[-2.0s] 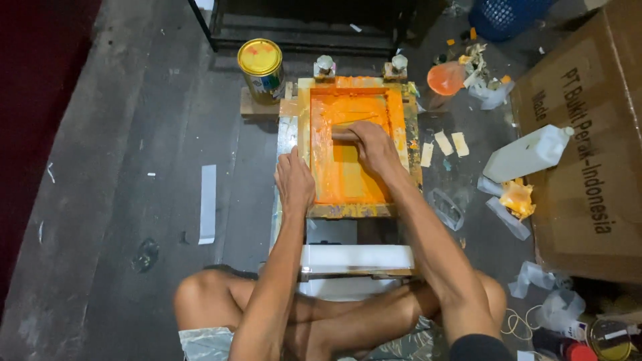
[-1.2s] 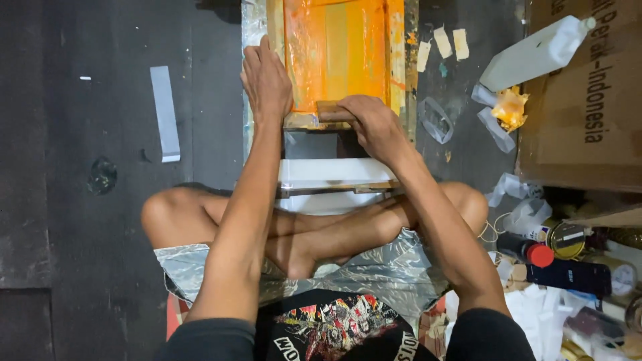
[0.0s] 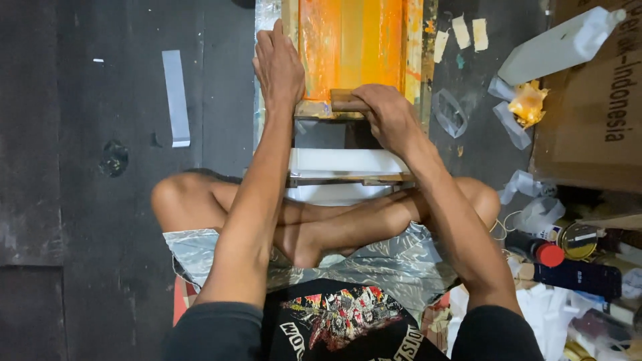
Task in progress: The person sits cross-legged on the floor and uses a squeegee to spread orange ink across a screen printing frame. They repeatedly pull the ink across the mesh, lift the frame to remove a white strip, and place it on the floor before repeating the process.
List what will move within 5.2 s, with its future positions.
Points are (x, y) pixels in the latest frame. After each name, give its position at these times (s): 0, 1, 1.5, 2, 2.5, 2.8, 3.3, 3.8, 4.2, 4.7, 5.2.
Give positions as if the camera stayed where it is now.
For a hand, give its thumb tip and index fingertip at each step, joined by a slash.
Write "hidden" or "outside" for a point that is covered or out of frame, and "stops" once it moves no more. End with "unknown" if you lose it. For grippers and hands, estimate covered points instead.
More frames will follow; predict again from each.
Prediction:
wooden squeegee: (354, 100) (352, 56) (350, 93) (352, 13) (352, 99) (366, 79) (403, 68) (406, 73) stops
left hand: (286, 42)/(281, 23) (286, 47)/(281, 30) (282, 39)/(279, 21) (287, 46)/(280, 32) (285, 45)/(281, 26) (285, 44)/(280, 25) (283, 44)/(278, 25) (284, 45)/(278, 25) (283, 45)/(279, 29) (284, 89)/(281, 81) (292, 119)/(280, 93)
right hand: (365, 102)/(352, 95) (354, 54)/(346, 58) (366, 96)/(352, 86) (355, 15)/(339, 11) (364, 101)/(351, 93) (369, 96)/(355, 70) (401, 76)/(427, 56) (408, 83)/(435, 66) (411, 100)/(436, 84) (407, 117)/(426, 102) (415, 119)/(420, 103)

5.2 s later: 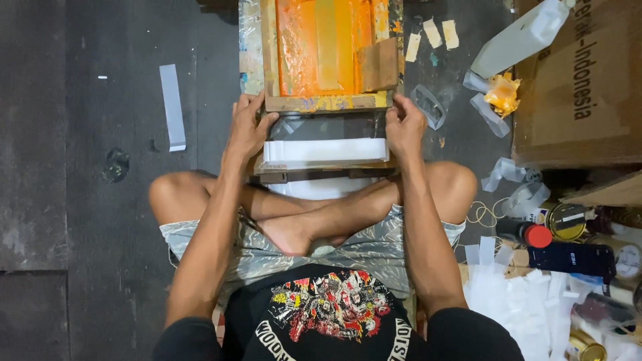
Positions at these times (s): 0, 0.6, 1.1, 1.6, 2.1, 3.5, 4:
screen printing frame with orange ink: (326, 38) (325, 6) outside outside outside (325, 35) (323, 36)
white strip: hidden (312, 72) (312, 72) (312, 72) (314, 43) (343, 72) (115, 94)
left hand: (276, 113)/(265, 90) (264, 79)/(252, 56) (246, 16)/outside outside outside (274, 110)/(265, 95) (194, 98)/(206, 99)
right hand: (391, 108)/(395, 93) (417, 87)/(410, 62) (357, 121)/(349, 113) (337, 124)/(334, 120) (335, 116)/(328, 102) (393, 79)/(387, 64) (205, 121)/(194, 112)

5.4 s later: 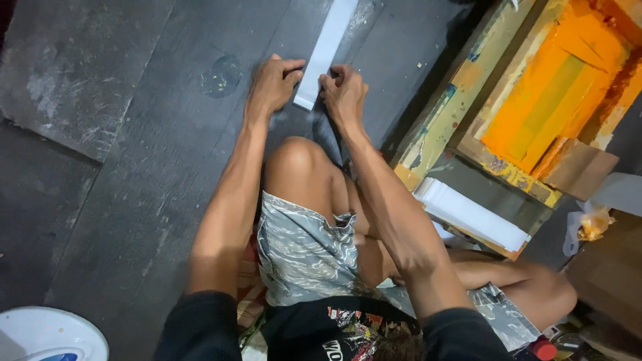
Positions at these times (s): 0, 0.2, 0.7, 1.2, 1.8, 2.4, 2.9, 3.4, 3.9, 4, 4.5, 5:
screen printing frame with orange ink: (557, 100) (557, 100) (557, 100) (557, 100) (557, 100) (557, 100) (551, 111) (610, 99) outside outside outside outside
white strip: hidden hidden hidden hidden (477, 213) (634, 234) (575, 227) (538, 230) (539, 143) (541, 141) (550, 135) (555, 132)
left hand: (300, 72)/(304, 61) (300, 72)/(305, 60) (299, 72)/(306, 58) (344, 77)/(348, 55) (447, 193)/(453, 185) (580, 219)/(569, 215) (478, 160)/(480, 122) (552, 136)/(554, 91) outside/(638, 54) outside/(641, 52) outside outside
right hand: (325, 75)/(329, 71) (325, 73)/(328, 68) (323, 69)/(325, 64) (398, 121)/(398, 109) (487, 219)/(499, 210) (639, 278)/outside (576, 228)/(573, 215) (537, 235)/(522, 244) (501, 185)/(500, 171) (498, 179)/(503, 164) (506, 180)/(509, 160) (500, 181)/(505, 166)

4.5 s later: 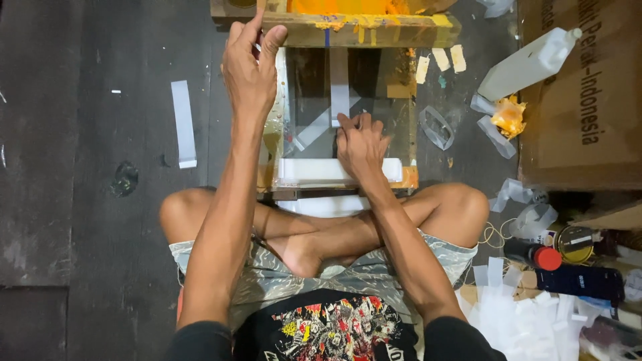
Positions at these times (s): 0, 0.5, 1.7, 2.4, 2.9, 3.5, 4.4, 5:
wooden squeegee: (395, 90) (395, 90) (395, 90) (395, 90) (395, 90) (395, 90) (395, 90) (347, 35)
screen printing frame with orange ink: (351, 12) (352, 10) (352, 10) (351, 9) (351, 10) (346, 39) (342, 50) (342, 50)
white strip: (339, 84) (340, 81) (340, 80) (340, 78) (340, 78) (342, 109) hidden hidden
left hand: (280, 33)/(261, 3) (280, 27)/(266, 3) (281, 28)/outside (280, 27)/outside (281, 27)/outside (288, 88)/(273, 64) (297, 84)/(285, 94) (286, 66)/(280, 59)
right hand: (343, 133)/(339, 118) (341, 136)/(339, 124) (338, 131)/(338, 119) (337, 133)/(338, 118) (339, 136)/(339, 122) (352, 148)/(346, 138) (404, 111)/(424, 91) (356, 37)/(352, 27)

